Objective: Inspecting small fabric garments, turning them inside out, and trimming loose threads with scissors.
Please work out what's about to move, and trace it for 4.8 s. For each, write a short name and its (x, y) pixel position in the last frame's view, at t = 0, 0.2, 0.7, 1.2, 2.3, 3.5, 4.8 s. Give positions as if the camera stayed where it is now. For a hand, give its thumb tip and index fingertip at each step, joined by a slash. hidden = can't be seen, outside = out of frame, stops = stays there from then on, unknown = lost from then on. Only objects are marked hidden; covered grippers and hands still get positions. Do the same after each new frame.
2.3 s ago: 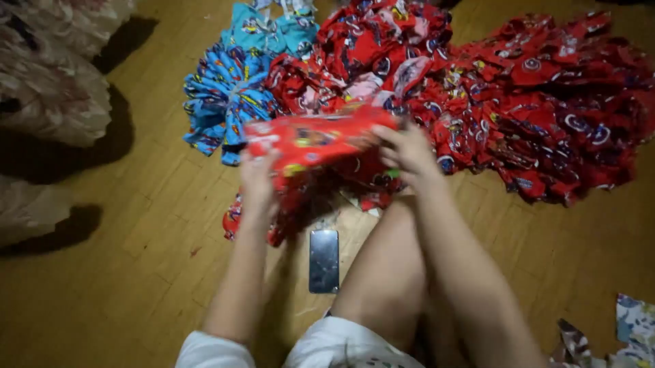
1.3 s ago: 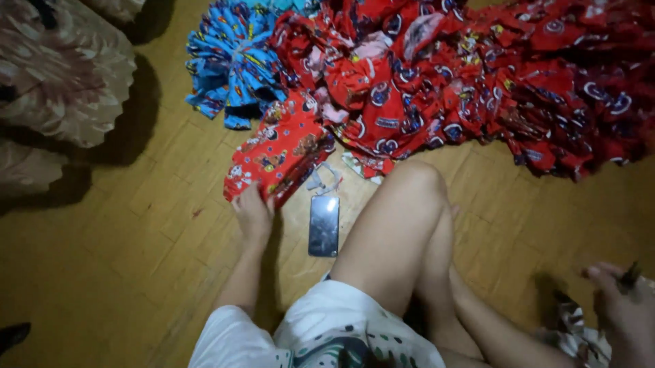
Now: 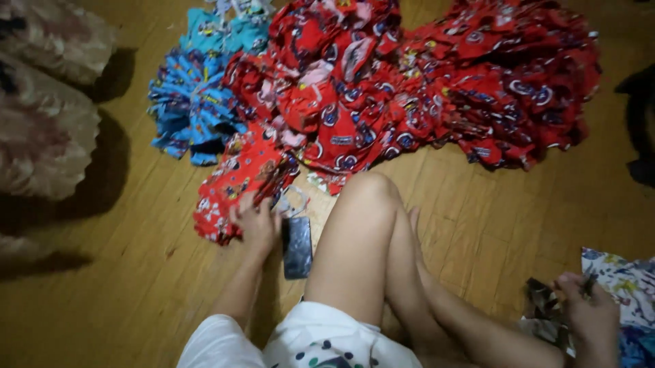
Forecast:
green-handled thread snips: (588, 285) (583, 293) (576, 302) (528, 282) hidden hidden (574, 295)
red Captain America shirt: hidden hidden (363, 63) (470, 223) (494, 272) (523, 303) (506, 285)
left hand: (280, 213)/(270, 202) (319, 169)/(313, 158) (372, 83)/(371, 73) (500, 267)/(518, 264) (517, 245)/(520, 255) (494, 310)/(466, 296) (514, 262)/(498, 270)
right hand: (566, 281)/(567, 281) (561, 287)/(564, 295) (562, 290)/(563, 297) (504, 274)/(510, 263) (504, 285)/(525, 264) (603, 309)/(602, 312) (569, 278)/(553, 279)

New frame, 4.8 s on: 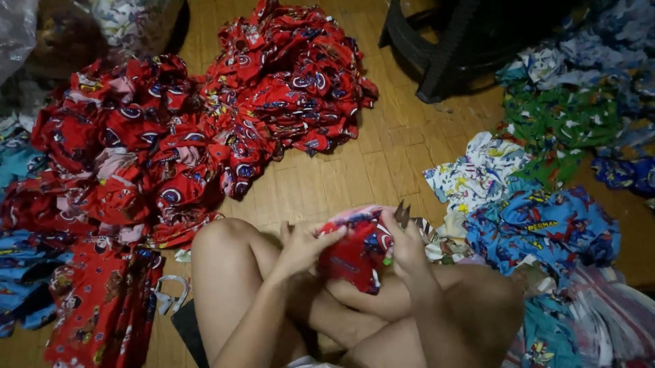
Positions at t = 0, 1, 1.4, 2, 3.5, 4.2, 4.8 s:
green-handled thread snips: (400, 219) (382, 235) (383, 223) (365, 235) (461, 197) (323, 275) (343, 242)
red Captain America shirt: (356, 247) (343, 240) (329, 232) (328, 220) (348, 257) (243, 280) (247, 271)
left hand: (344, 229)/(342, 242) (343, 217)/(344, 208) (340, 220)/(318, 212) (347, 231)/(331, 221) (282, 287)/(264, 281) (213, 341)/(189, 331) (164, 306)/(161, 271)
right hand: (387, 210)/(384, 217) (372, 228)/(370, 234) (373, 221)/(377, 201) (347, 238)/(355, 224) (445, 192)/(450, 191) (301, 293)/(303, 270) (330, 249)/(327, 239)

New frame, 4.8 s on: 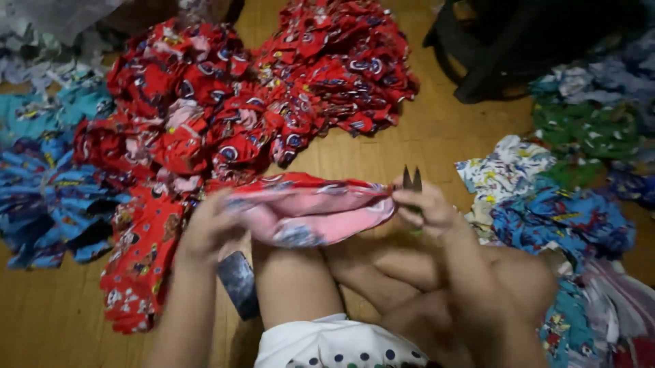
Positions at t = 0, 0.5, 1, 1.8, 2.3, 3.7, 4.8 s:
green-handled thread snips: (412, 190) (520, 196) (567, 162) (472, 198) (472, 198) (353, 223) (471, 202)
red Captain America shirt: (309, 208) (425, 149) (443, 148) (410, 165) stops
red Captain America shorts: hidden hidden hidden (346, 65) (388, 68) (299, 246) (386, 209)
left hand: (247, 217)/(240, 189) (342, 118)/(350, 112) (376, 94)/(380, 89) (363, 84)/(353, 77) (393, 52)/(392, 14) (247, 225)/(247, 250) (313, 207)/(305, 200)
right hand: (398, 195)/(396, 187) (522, 203)/(516, 200) (557, 148)/(550, 146) (465, 197)/(462, 201) (459, 202)/(466, 196) (329, 236)/(327, 227) (498, 199)/(467, 183)

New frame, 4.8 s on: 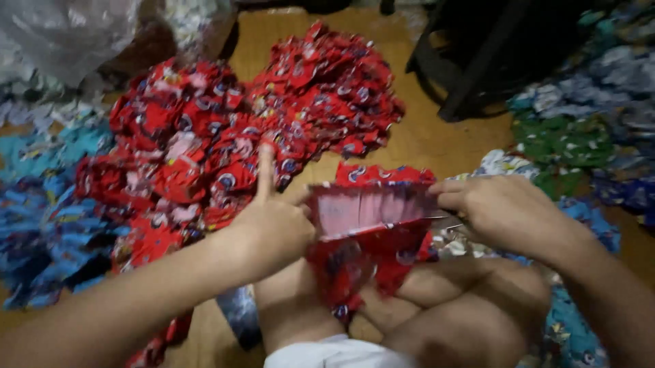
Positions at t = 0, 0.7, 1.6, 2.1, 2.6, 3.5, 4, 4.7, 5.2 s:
green-handled thread snips: (446, 221) (503, 169) (530, 159) (372, 283) (369, 232) (368, 250) (436, 224) (457, 223) (444, 211)
red Captain America shirt: (384, 175) (384, 175) (384, 175) (384, 175) (384, 175) (384, 175) (384, 175) (402, 202) (397, 182)
red Captain America shorts: (368, 233) (403, 172) (418, 173) (309, 212) (305, 236) (345, 232) (403, 188) (402, 187) hidden
left hand: (300, 236)/(293, 229) (332, 186)/(334, 183) (373, 136)/(367, 125) (220, 232)/(211, 188) (292, 185)/(275, 161) (351, 212)/(353, 190) (389, 166)/(385, 150) (367, 205)/(355, 204) (365, 181)/(349, 173)
right hand: (470, 216)/(441, 203) (498, 175)/(492, 160) (505, 164)/(510, 162) (378, 299)/(332, 267) (349, 236)/(348, 222) (366, 210)/(372, 222) (429, 195)/(434, 195) (451, 221)/(449, 227) (445, 186)/(454, 185)

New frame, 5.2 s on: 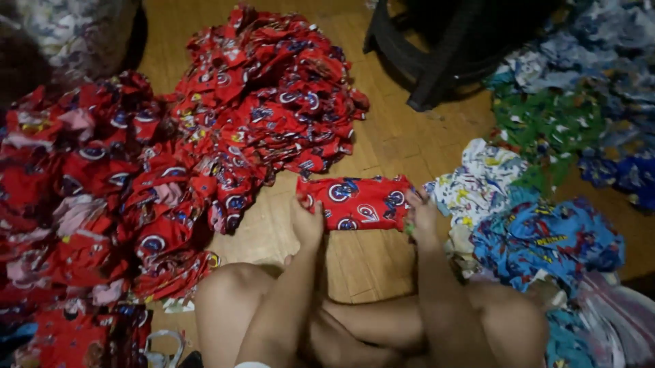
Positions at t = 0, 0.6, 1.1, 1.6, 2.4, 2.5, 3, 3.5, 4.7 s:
green-handled thread snips: (411, 220) (329, 223) (55, 314) (222, 219) (331, 233) (372, 215) (402, 243) (394, 244) (487, 209)
red Captain America shirt: (356, 202) (241, 246) outside outside outside stops
red cartoon-print garment: hidden hidden hidden (211, 229) (272, 248) (308, 257) (352, 273) (370, 285) (398, 260)
left hand: (321, 202)/(302, 196) (204, 265)/(172, 239) outside outside (297, 265)/(298, 243) (283, 287)/(285, 269) (350, 276)/(336, 248) (349, 271)/(364, 276) (351, 340)/(345, 341)
right hand: (408, 194)/(418, 188) (305, 203)/(311, 202) (25, 343)/(43, 306) (207, 233)/(214, 224) (319, 250)/(306, 233) (356, 233)/(348, 224) (391, 238)/(386, 235) (387, 243)/(385, 246) (463, 207)/(463, 201)

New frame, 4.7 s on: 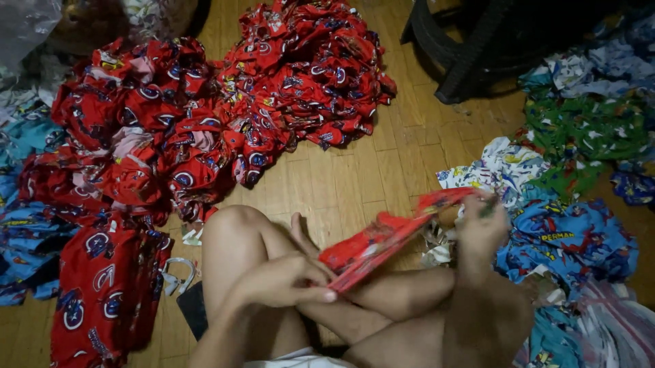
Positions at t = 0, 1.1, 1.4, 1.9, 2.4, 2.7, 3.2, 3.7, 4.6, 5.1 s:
green-handled thread snips: (486, 208) (403, 230) (394, 219) (395, 228) (388, 233) (389, 233) (388, 234) (493, 203) (313, 246) (295, 236)
red cartoon-print garment: (389, 237) (353, 241) (359, 247) (345, 238) (348, 237) (346, 237) (347, 233) (307, 293) (226, 274) (221, 273)
left hand: (331, 293)/(326, 295) (343, 231)/(342, 225) (350, 224)/(359, 228) (340, 224)/(345, 213) (347, 224)/(348, 213) (345, 224)/(349, 216) (351, 227)/(353, 224) (248, 286)/(239, 284) (165, 320)/(172, 312) (158, 317)/(174, 303)
right hand: (463, 202)/(464, 197) (385, 240)/(387, 224) (380, 225)/(379, 229) (384, 231)/(381, 203) (366, 236)/(375, 220) (372, 232)/(375, 222) (369, 233)/(372, 222) (464, 195)/(465, 201) (294, 254)/(298, 257) (274, 245)/(281, 237)

